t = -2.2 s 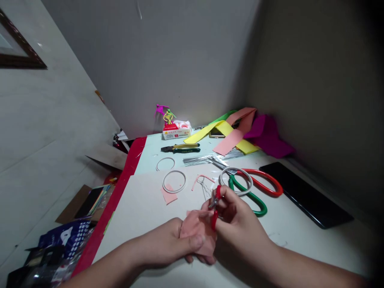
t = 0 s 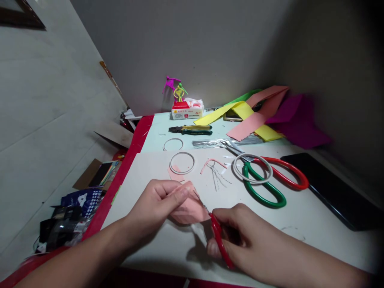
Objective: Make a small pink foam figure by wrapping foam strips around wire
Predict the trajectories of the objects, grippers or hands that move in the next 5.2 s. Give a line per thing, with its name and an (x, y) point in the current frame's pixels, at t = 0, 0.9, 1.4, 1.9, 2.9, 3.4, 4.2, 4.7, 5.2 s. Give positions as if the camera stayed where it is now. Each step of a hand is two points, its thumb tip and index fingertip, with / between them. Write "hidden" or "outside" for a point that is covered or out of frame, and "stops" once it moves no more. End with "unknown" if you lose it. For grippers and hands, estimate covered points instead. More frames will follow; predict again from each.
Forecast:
small red-handled scissors: (214, 222) (214, 222) (214, 221) (214, 222) (215, 221) (215, 220) (213, 216) (226, 199) (219, 203)
pink foam square: (188, 206) (187, 208) (190, 214) (190, 211) (191, 208) (192, 210) (192, 209) (195, 204) (213, 239)
left hand: (193, 189)/(198, 214) (191, 193)/(199, 212) (191, 192)/(199, 219) (193, 193)/(202, 219) (193, 192)/(200, 215) (193, 193)/(193, 220) (192, 194)/(194, 218) (195, 190)/(207, 204) (215, 224)/(211, 249)
right hand: (206, 247)/(223, 254) (208, 246)/(227, 249) (208, 243)/(232, 246) (208, 245)/(231, 251) (207, 243)/(229, 247) (209, 234)/(227, 247) (210, 228)/(227, 240) (208, 218)/(214, 194) (218, 224)/(217, 201)

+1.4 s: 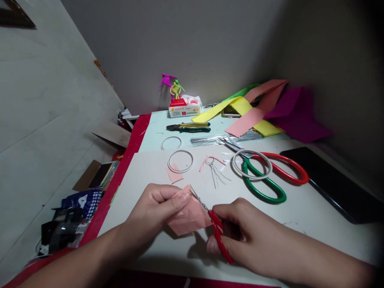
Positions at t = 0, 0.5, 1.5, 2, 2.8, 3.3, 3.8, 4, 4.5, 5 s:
small red-handled scissors: (214, 219) (214, 220) (215, 219) (215, 218) (213, 214) (225, 197) (218, 201) stops
pink foam square: (188, 213) (189, 210) (190, 207) (191, 209) (191, 208) (193, 203) (212, 238) (213, 238) (210, 231) (203, 227)
left hand: (190, 190)/(198, 218) (191, 192)/(201, 218) (191, 191)/(199, 214) (191, 191)/(192, 219) (190, 193)/(193, 217) (193, 188)/(206, 202) (214, 223)/(211, 248) (215, 222)/(211, 250) (212, 218)/(210, 248) (210, 217)/(206, 237)
right hand: (208, 241)/(233, 244) (208, 244)/(232, 249) (207, 241)/(229, 245) (208, 232)/(227, 244) (210, 226)/(227, 238) (207, 217)/(213, 192) (218, 222)/(216, 199) (218, 222)/(215, 197) (214, 222)/(216, 194) (214, 219)/(214, 195)

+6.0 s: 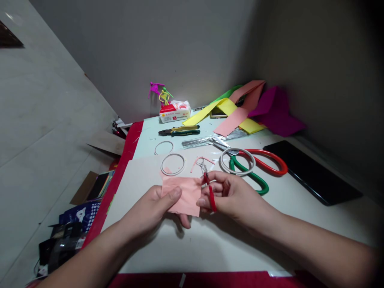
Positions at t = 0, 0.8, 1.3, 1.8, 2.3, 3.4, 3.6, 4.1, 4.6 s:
small red-handled scissors: (209, 186) (199, 228) (197, 219) (198, 213) (200, 211) (203, 217) stops
pink foam square: (182, 196) (164, 177) (165, 177) (165, 178) (166, 178) (160, 176) stops
left hand: (183, 189)/(192, 225) (164, 171)/(174, 173) (164, 171)/(174, 168) (164, 170)/(177, 166) (166, 171)/(179, 166) (163, 170)/(174, 167) (162, 171)/(174, 170) stops
right hand: (197, 204)/(202, 184) (191, 256)/(209, 274) (205, 224)/(199, 264) (208, 217)/(194, 252) (207, 214)/(200, 251) (212, 215)/(209, 260) (205, 219)/(213, 262) (205, 231)/(217, 268) (203, 224)/(212, 264)

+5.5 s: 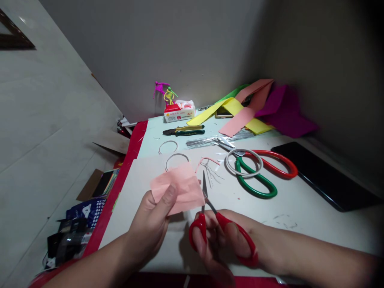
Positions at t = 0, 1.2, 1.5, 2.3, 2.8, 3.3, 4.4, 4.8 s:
small red-handled scissors: (210, 218) (213, 216) (218, 216) (213, 219) (214, 213) (215, 212) (230, 179) (228, 183)
pink foam square: hidden (173, 187) (170, 184) (176, 190) (182, 197) (182, 197) (191, 201) (192, 204)
right hand: (221, 218)/(210, 265) (212, 231)/(226, 264) (227, 243)/(233, 269) (212, 241)/(220, 265) (221, 214)/(212, 262) (229, 213)/(217, 256) (211, 190)/(218, 202) (211, 195)/(213, 196)

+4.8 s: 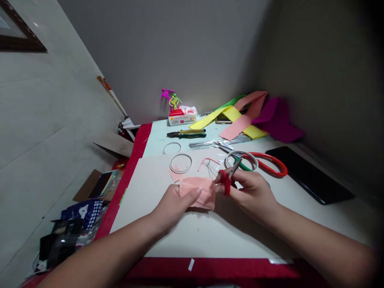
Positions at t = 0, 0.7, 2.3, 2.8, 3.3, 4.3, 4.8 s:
small red-handled scissors: (229, 175) (222, 179) (181, 164) hidden hidden (229, 187) (219, 193)
pink foam square: (198, 194) (200, 204) (143, 193) hidden hidden (170, 211) (211, 229)
left hand: (205, 189)/(212, 190) (199, 183)/(206, 195) (154, 182)/(166, 171) (165, 193)/(175, 181) (169, 189)/(175, 174) (180, 193)/(186, 177) (197, 203)/(201, 189)
right hand: (215, 185)/(216, 186) (212, 188)/(211, 179) (179, 168)/(180, 164) unknown

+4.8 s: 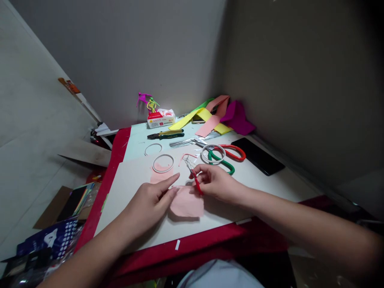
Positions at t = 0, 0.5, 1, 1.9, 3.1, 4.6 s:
small red-handled scissors: (195, 178) (200, 173) (209, 201) stops
pink foam square: (187, 202) (200, 192) stops
white tape roll: (212, 154) (212, 154) (212, 154) (212, 154) (183, 168) (184, 167)
left hand: (177, 189)/(181, 179) (190, 202)/(191, 190) (190, 209)/(190, 191) (189, 208)/(191, 190) unknown
right hand: (192, 190)/(193, 179) (208, 180)/(201, 175) (228, 201)/(220, 203) (219, 159)/(219, 163) (194, 179)/(191, 167) (201, 172)/(196, 161)

